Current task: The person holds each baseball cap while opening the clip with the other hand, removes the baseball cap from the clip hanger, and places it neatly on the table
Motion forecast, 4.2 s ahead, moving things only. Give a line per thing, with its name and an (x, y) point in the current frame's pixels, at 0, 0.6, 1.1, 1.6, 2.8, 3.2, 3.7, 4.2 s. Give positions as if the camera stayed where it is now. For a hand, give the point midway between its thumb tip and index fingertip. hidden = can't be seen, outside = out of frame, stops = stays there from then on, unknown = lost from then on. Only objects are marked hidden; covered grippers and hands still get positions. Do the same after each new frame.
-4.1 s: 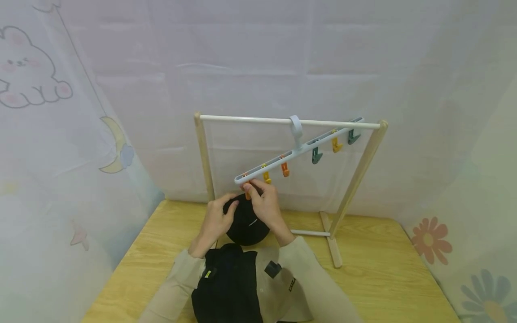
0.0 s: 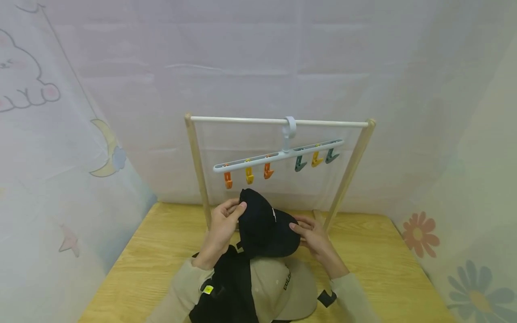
black baseball cap with white logo: (266, 226) (282, 239) (294, 251) (300, 264) (300, 280) (300, 283) (301, 284) hidden
left hand: (252, 204) (267, 216) (278, 229) (286, 243) (282, 259) (281, 270) (283, 273) unknown
right hand: (297, 222) (314, 232) (326, 239) (331, 252) (331, 268) (330, 271) (329, 275) unknown

